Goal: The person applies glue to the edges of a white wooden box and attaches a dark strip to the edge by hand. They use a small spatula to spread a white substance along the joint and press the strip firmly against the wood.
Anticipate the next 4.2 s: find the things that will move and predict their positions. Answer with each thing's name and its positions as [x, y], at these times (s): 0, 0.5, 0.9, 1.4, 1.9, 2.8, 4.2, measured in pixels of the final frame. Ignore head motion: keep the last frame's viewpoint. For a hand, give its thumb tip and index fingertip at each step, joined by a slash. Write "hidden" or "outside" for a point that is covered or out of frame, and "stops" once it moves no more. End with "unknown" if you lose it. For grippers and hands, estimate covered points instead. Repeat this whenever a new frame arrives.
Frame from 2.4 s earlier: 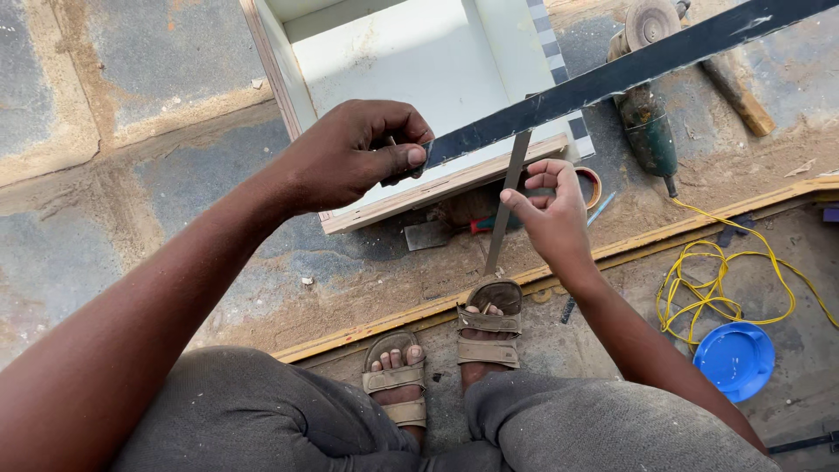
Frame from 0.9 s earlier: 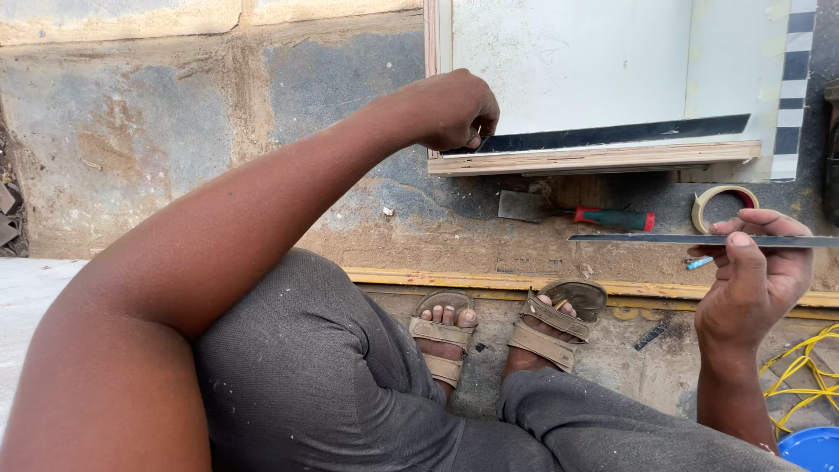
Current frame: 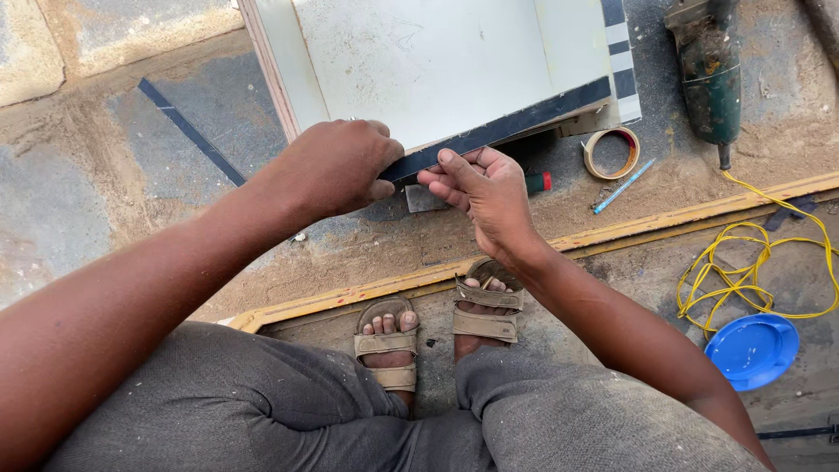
dark edging strip: [496, 130] [492, 134] [481, 142] [476, 147] [466, 159] [438, 195] [499, 149]
left hand: [384, 189]/[379, 167] [387, 181]/[381, 158] [384, 163]/[378, 161] [384, 184]/[381, 165] [342, 200]/[344, 189] [335, 242]/[324, 219] [420, 138]/[424, 133]
right hand: [449, 152]/[446, 162] [479, 165]/[488, 129] [492, 150]/[483, 126] [497, 152]/[489, 131] [493, 158]/[489, 138] [480, 190]/[476, 158] [547, 147]/[548, 131]

